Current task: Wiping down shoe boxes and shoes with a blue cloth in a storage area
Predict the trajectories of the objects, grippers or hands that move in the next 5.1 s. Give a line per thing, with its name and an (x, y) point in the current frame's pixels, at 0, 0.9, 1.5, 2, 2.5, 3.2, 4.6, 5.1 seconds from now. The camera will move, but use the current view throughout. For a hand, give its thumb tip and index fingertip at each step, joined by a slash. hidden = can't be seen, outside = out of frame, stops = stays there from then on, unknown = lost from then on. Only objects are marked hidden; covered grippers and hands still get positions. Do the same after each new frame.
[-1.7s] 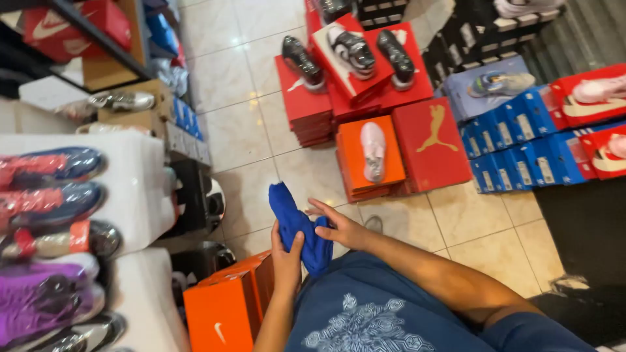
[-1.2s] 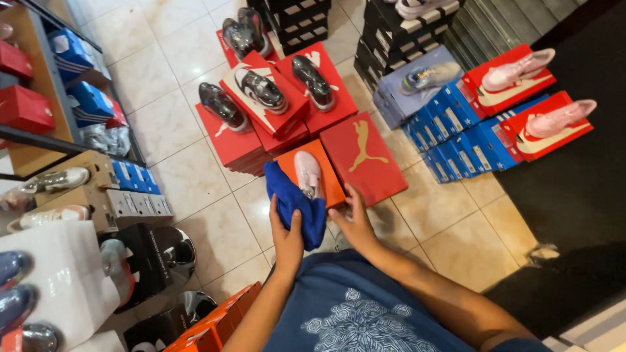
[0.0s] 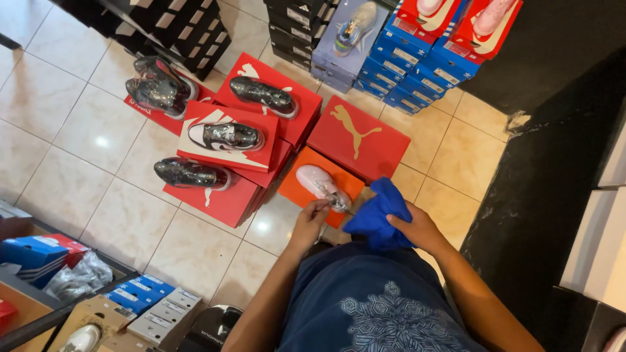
blue cloth: (379, 215) (316, 223) (312, 207) (249, 211) (276, 206) (353, 167) (356, 147) (321, 144)
black plastic-wrapped sneaker with orange stripe: (192, 174) (192, 174) (192, 174) (193, 172) (189, 182) (305, 180) (306, 132) (314, 136)
left hand: (328, 208)/(329, 201) (306, 222)/(314, 219) (250, 226)/(254, 221) (200, 164)/(188, 186) (187, 175)/(177, 187) (267, 184)/(271, 144) (281, 154)/(277, 112) (306, 192)/(305, 151)
right hand: (387, 217)/(388, 203) (322, 231)/(322, 207) (304, 206)/(308, 190) (245, 204)/(255, 192) (269, 203)/(283, 193) (337, 193)/(353, 167) (350, 168)/(355, 137) (294, 205)/(292, 171)

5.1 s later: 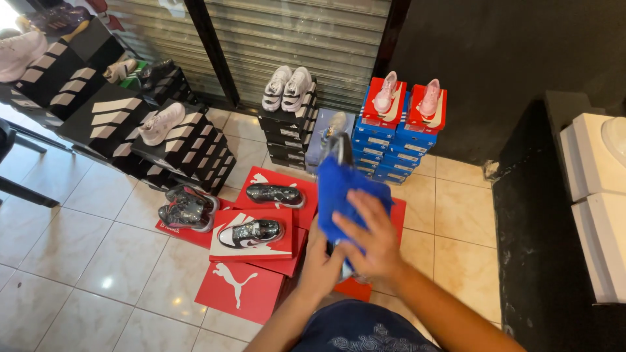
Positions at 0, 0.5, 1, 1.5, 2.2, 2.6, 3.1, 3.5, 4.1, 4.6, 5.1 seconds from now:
blue cloth: (350, 196) (322, 183) (365, 154) (342, 205) (360, 199) (375, 214) (309, 154) (358, 168) (375, 271) outside outside
black plastic-wrapped sneaker with orange stripe: (338, 200) (332, 247) (338, 218) (297, 193) (326, 205) (328, 215) (288, 234) (284, 216) (364, 315) outside outside
left hand: (343, 241)/(335, 211) (315, 248)/(315, 215) (318, 234)/(323, 208) (293, 213)/(290, 187) (331, 253)/(313, 203) (307, 262)/(307, 208) (283, 264)/(292, 225) (273, 246)/(273, 219) (392, 329)/(334, 306) outside outside
right hand: (342, 242)/(336, 217) (355, 226)/(340, 200) (364, 168)/(370, 143) (348, 242)/(351, 213) (347, 230)/(358, 197) (366, 176)/(344, 179) (316, 169)/(315, 145) (368, 206)/(365, 183) (360, 254)/(331, 241) outside outside

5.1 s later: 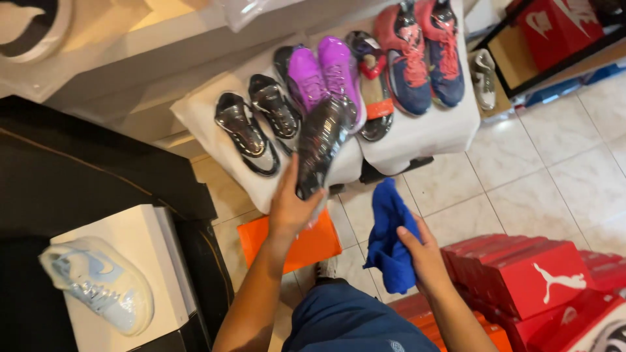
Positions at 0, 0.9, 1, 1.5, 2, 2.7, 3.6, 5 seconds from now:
blue cloth: (392, 238) (310, 205) (310, 207) (335, 212) (365, 221) (479, 319) (523, 283) outside
black plastic-wrapped sneaker with orange stripe: (322, 145) (236, 78) (236, 77) (239, 78) (246, 74) hidden hidden hidden
red Puma shoe box with white logo: (550, 280) (550, 280) (550, 280) (550, 280) (550, 280) (550, 280) (554, 278) outside
left hand: (323, 191)/(292, 153) (254, 86)/(224, 71) (256, 89)/(224, 71) (258, 98)/(230, 74) (259, 96)/(235, 73) (451, 251)/(460, 246) (596, 291)/(611, 280) outside
right hand: (400, 229)/(399, 212) (306, 188)/(307, 172) (307, 190)/(308, 174) (335, 195)/(336, 181) (366, 204)/(368, 187) (498, 310)/(491, 303) (557, 290)/(522, 294) outside

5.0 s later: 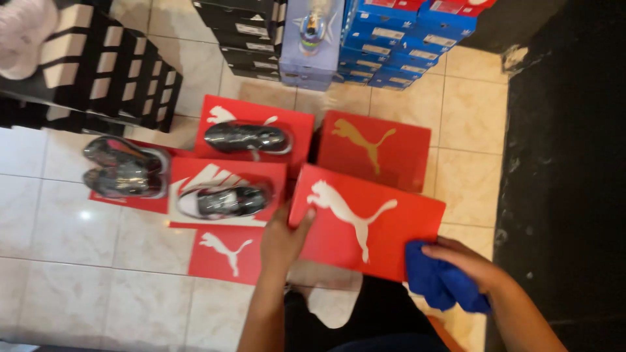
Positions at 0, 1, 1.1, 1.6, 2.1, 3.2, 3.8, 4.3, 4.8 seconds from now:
blue cloth: (442, 279) (355, 120) (362, 126) (340, 112) (386, 110) (423, 133) (444, 196) (362, 139) (337, 109)
red Puma shoe box with white logo: (364, 223) (387, 144) (386, 146) (381, 147) (376, 140) (369, 145) (374, 147) (383, 130) (381, 139)
left hand: (312, 211)/(295, 207) (323, 126)/(318, 128) (323, 126)/(318, 128) (324, 123)/(317, 127) (325, 122)/(319, 130) (328, 118)/(320, 127) (332, 122)/(317, 129) (370, 155)/(353, 135) (336, 93)/(328, 101)
right hand: (423, 248)/(414, 246) (338, 152)/(331, 121) (347, 161)/(339, 138) (325, 118)/(317, 86) (372, 116)/(365, 108) (402, 167)/(407, 135) (442, 191)/(440, 184) (397, 162)/(384, 143) (389, 147)/(398, 105)

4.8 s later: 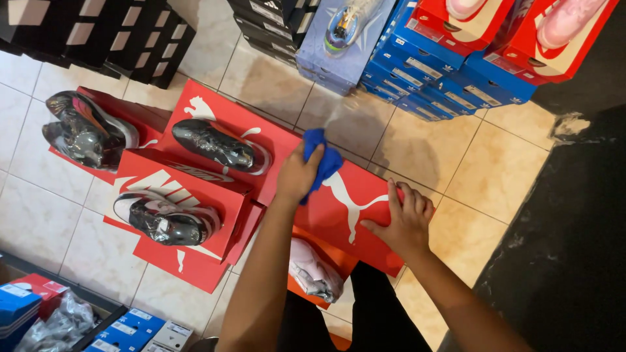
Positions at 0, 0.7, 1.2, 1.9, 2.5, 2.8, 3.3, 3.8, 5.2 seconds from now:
blue cloth: (319, 161) (380, 280) (390, 285) (413, 151) (426, 158) (406, 137) (431, 158) (298, 328) (344, 350)
red Puma shoe box with white logo: (358, 210) (346, 208) (342, 210) (367, 182) (367, 179) (365, 177) (366, 175) (354, 217) (392, 346)
left hand: (322, 146)/(315, 145) (365, 271)/(359, 259) (389, 286)/(382, 272) (444, 181)/(437, 147) (449, 186)/(451, 153) (435, 167)/(434, 128) (461, 182)/(458, 151) (294, 295)/(308, 298) (360, 333)/(351, 330)
right hand: (362, 223)/(391, 181) (363, 225)/(387, 179) (363, 224)/(386, 181) (438, 213)/(446, 175) (443, 220)/(442, 184) (441, 219)/(440, 181) (443, 222)/(441, 189) (426, 257)/(424, 230) outside

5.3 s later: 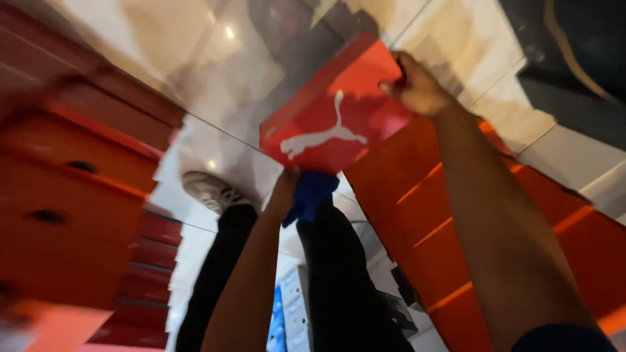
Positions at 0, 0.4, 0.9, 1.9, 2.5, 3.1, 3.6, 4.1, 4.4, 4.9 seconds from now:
blue cloth: (312, 196) (328, 184) (334, 190) outside outside outside outside hidden hidden outside
red Puma shoe box with white logo: (335, 112) (345, 109) (347, 124) (293, 171) stops
left hand: (295, 167)/(301, 164) (319, 160)/(321, 164) (329, 178)/(326, 181) outside outside outside outside outside outside outside
right hand: (383, 86)/(380, 62) (377, 81)/(373, 59) (380, 101)/(386, 77) outside outside/(113, 340) outside/(158, 344) outside unknown

